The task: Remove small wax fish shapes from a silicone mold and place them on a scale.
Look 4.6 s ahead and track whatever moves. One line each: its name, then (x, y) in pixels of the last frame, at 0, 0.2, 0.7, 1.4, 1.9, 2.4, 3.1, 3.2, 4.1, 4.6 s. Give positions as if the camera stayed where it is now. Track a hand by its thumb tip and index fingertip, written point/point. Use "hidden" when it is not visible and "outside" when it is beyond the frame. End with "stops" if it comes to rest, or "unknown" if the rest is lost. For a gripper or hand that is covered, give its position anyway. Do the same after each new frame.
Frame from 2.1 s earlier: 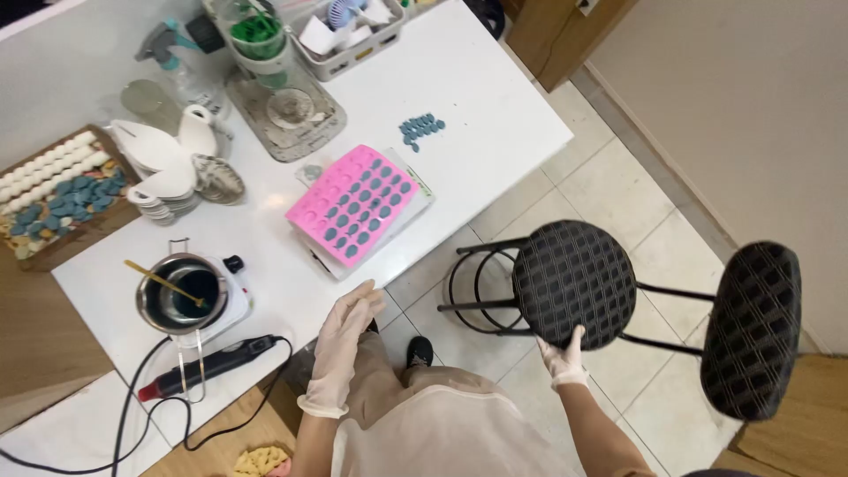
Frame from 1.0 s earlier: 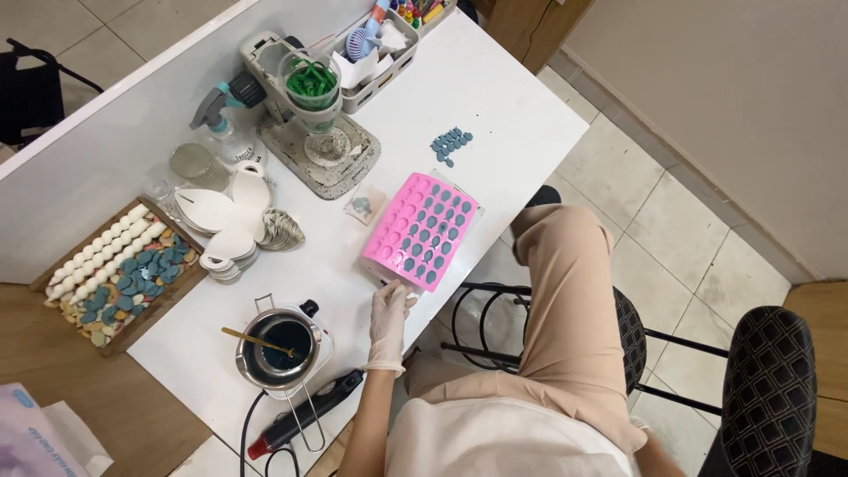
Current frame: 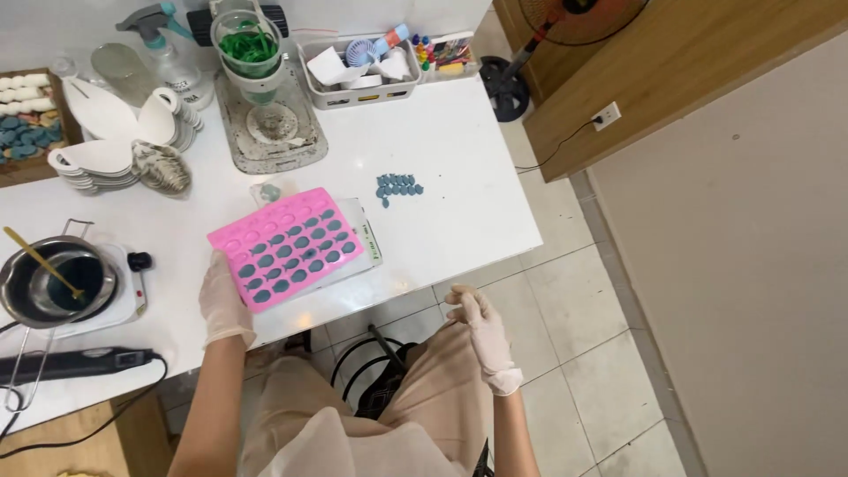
pink silicone mold: (286, 248) (314, 267) (358, 273) (317, 253) (325, 259) (320, 265) (291, 260) (292, 259) (298, 264) (301, 262)
blue wax fish: (258, 248) (277, 265) (283, 252) (262, 231) (244, 222) (236, 216) (393, 198) stops
blue wax fish: (277, 238) (298, 255) (309, 247) hidden hidden hidden (265, 230) stops
blue wax fish: (294, 231) (314, 246) (325, 238) hidden hidden hidden (283, 223) stops
blue wax fish: (311, 223) (331, 236) (341, 229) hidden hidden hidden (300, 215) (301, 215) stops
blue wax fish: (327, 215) (346, 227) (355, 221) (327, 205) (330, 209) (328, 213) stops
blue wax fish: (334, 225) (353, 239) (360, 232) (334, 216) (336, 220) (331, 219) stops
blue wax fish: (318, 233) (338, 248) hidden hidden hidden hidden (308, 226) stops
left hand: (217, 253)/(229, 254) (234, 265)/(247, 258) (269, 261)/(272, 262) (249, 227)/(245, 223) (249, 230)/(252, 228) (243, 230)/(247, 229) (237, 260)/(227, 234) stops
right hand: (466, 297)/(452, 290) (422, 303)/(409, 296) (325, 245)/(323, 232) (268, 245)/(262, 220) (256, 245)/(249, 221) (250, 233)/(248, 219) (396, 197)/(398, 196) stops

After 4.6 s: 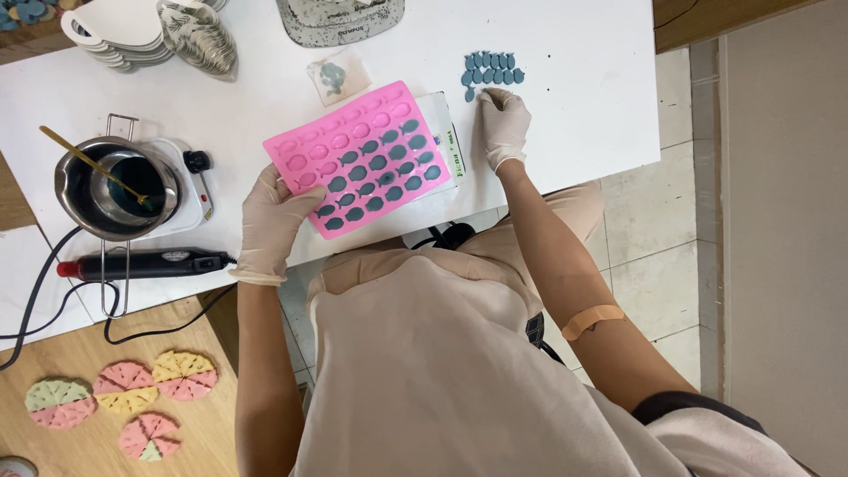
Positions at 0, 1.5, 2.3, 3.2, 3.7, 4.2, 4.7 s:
blue wax fish: (348, 156) (357, 165) (359, 163) (365, 168) (361, 174) (364, 168) (493, 105)
left hand: (319, 191)/(301, 160) (337, 166)/(331, 160) (337, 166)/(330, 163) (349, 170)/(346, 161) (348, 172)/(343, 163) (346, 174)/(345, 164) (307, 182)/(307, 174)
right hand: (483, 94)/(489, 90) (472, 106)/(480, 97) (457, 79)/(502, 61) (362, 195)/(358, 160) (362, 192)/(356, 161) (367, 176)/(361, 156) (495, 103)/(495, 102)

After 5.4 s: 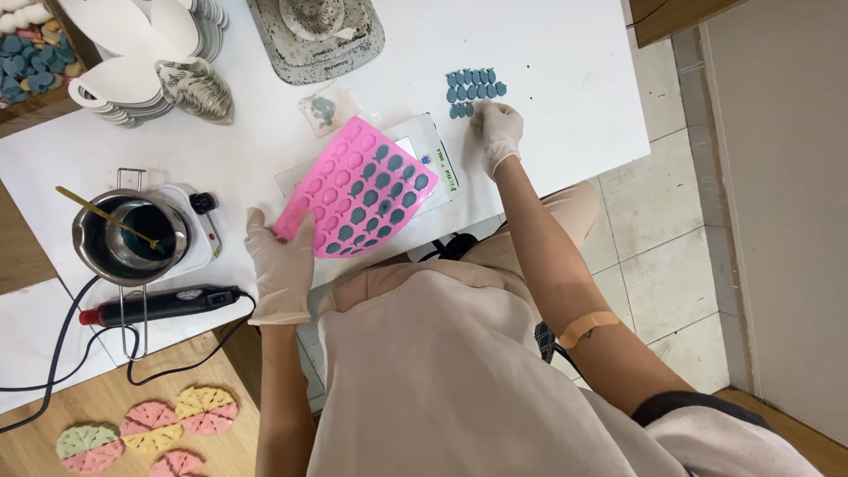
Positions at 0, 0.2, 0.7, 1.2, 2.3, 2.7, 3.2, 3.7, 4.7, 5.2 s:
pink silicone mold: (358, 188) (366, 194) (365, 193) (345, 201) (339, 196) (341, 195) (344, 194) (343, 196) (340, 201) (341, 202)
blue wax fish: (358, 188) (361, 193) (348, 194) (349, 198) (493, 135) (478, 110) stops
blue wax fish: (370, 170) (373, 174) (355, 173) (340, 177) (327, 183) (329, 183) (331, 183) (332, 183) (343, 184) (344, 189)
blue wax fish: (382, 152) (384, 157) (361, 152) (330, 158) (320, 161) (321, 161) (323, 161) (324, 162) (330, 160) (335, 164)
blue wax fish: (395, 163) (399, 168) (376, 158) (346, 155) (336, 157) (338, 156) (340, 157) (339, 158) (343, 157) hidden
blue wax fish: (383, 180) (386, 185) (369, 178) hidden (345, 178) (346, 177) (349, 178) (347, 179) hidden hidden
left hand: (307, 219)/(262, 210) (315, 180)/(256, 161) (336, 176)/(324, 182) (329, 193)/(322, 186) (321, 183)/(319, 176) (322, 185)/(320, 177) (324, 185)/(323, 179) (324, 186)/(322, 179) (329, 180)/(328, 177) (334, 185)/(333, 179)
right hand: (479, 99)/(479, 107) (487, 127)/(473, 135) (421, 188)/(434, 177) (341, 224)/(336, 185) (499, 135)/(496, 126) (476, 112)/(478, 104) (476, 119)/(490, 102) (479, 118)/(484, 99) (343, 213)/(336, 172) (346, 210)/(340, 177)

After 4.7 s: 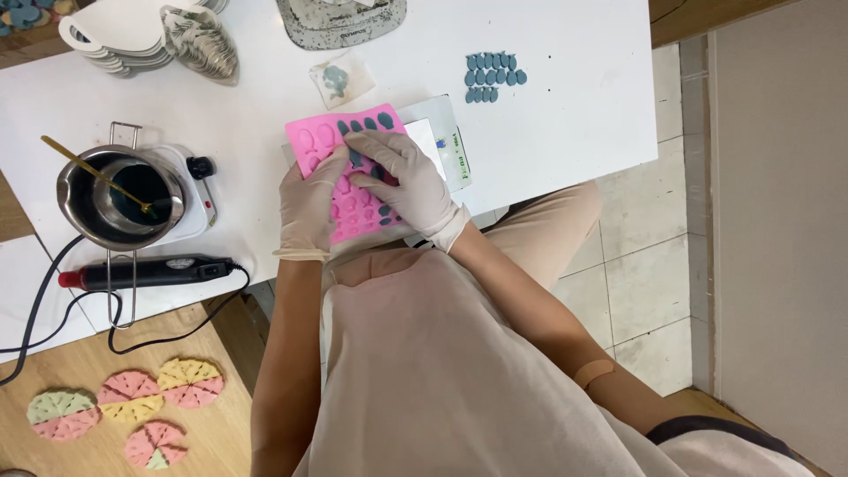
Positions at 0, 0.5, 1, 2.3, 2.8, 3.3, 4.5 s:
pink silicone mold: (351, 172) (351, 174) (349, 173) (365, 170) (366, 170) (368, 173) (366, 182)
blue wax fish: (354, 155) (357, 159) (355, 159) (506, 99) (501, 96) (507, 100) (507, 100)
blue wax fish: (343, 129) (347, 133) (344, 135) (345, 140) (349, 142) (351, 145) (362, 143)
right hand: (354, 185)/(351, 140) (358, 182)/(355, 146) (355, 181)/(354, 149) (502, 101)/(511, 96) (504, 95)/(506, 96) (523, 90)/(516, 93) (364, 158)/(359, 131)

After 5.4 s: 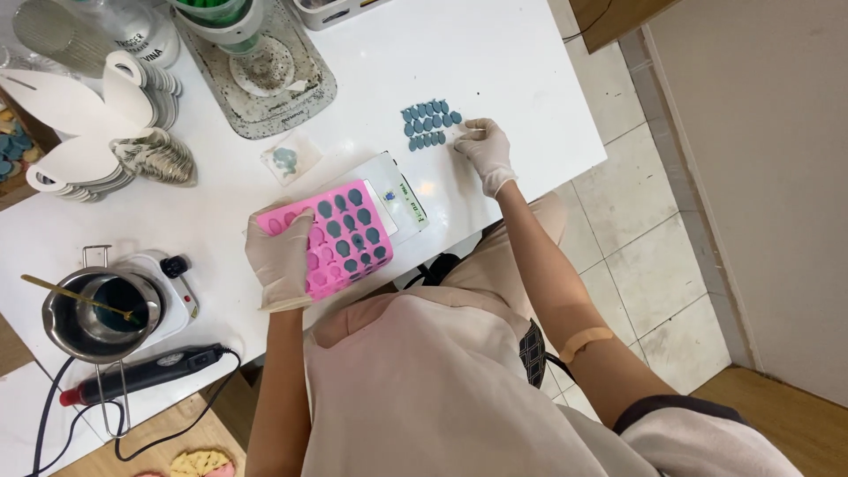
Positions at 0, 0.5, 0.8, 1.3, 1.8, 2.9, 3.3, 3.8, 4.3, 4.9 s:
pink silicone mold: (326, 238) (330, 238) (326, 237) (328, 238) (320, 239) (325, 243) (322, 236) (346, 233) stops
blue wax fish: (325, 208) (328, 208) (327, 207) (326, 206) (303, 192) (283, 211) (275, 218) (294, 265) (307, 254) (299, 266)
blue wax fish: (334, 228) (335, 228) (334, 227) (334, 226) (316, 212) (311, 217) (297, 224) (323, 248) hidden hidden
left hand: (309, 211)/(289, 206) (310, 211)/(290, 207) (308, 210)/(291, 206) (309, 209)/(292, 205) (286, 196)/(271, 191) (301, 203)/(289, 189) (275, 208)/(273, 205) (298, 252)/(301, 252) (294, 247)/(301, 243) (296, 249)/(306, 248)
right hand: (459, 142)/(467, 126) (463, 128)/(469, 119) (448, 140)/(458, 129) (451, 139)/(457, 124) (466, 163)/(464, 150) (398, 201)/(414, 166) (391, 253)/(397, 242) (384, 188)/(390, 160) (310, 274)/(307, 243) (309, 273)/(306, 249)

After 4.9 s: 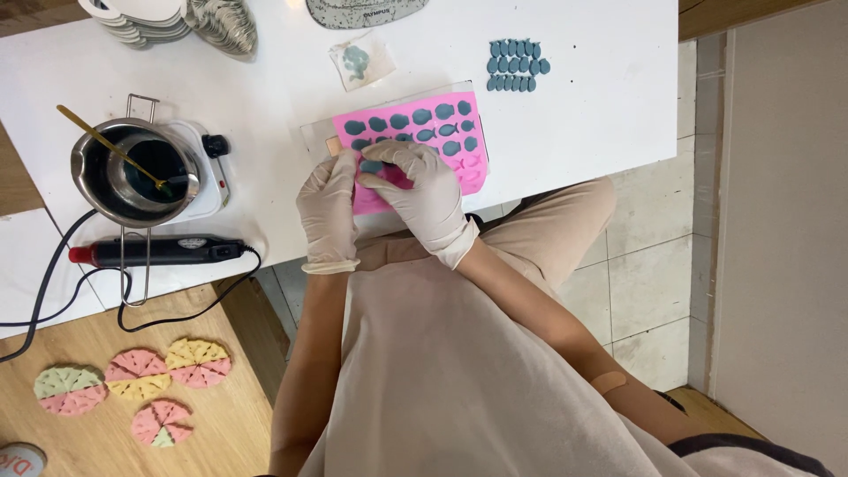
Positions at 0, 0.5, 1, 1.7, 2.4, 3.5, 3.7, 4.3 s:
blue wax fish: (371, 166) (509, 110) (496, 106) (494, 96) (493, 94) (501, 99) stops
blue wax fish: hidden (383, 162) (378, 161) (380, 162) (381, 163) (398, 171) (400, 171) (408, 176)
left hand: (347, 154)/(355, 158) (348, 157)/(347, 160) (346, 155)/(341, 157) (347, 155)/(343, 159) (348, 155)/(344, 159) (379, 173)/(367, 160) (381, 172)/(372, 160) (380, 174)/(373, 164)
right hand: (364, 181)/(369, 154) (510, 119)/(516, 107) (495, 110)/(502, 96) (488, 107)/(498, 86) (475, 104)/(502, 86) (398, 189)/(411, 151) (393, 189)/(406, 154) (401, 184)/(414, 165)

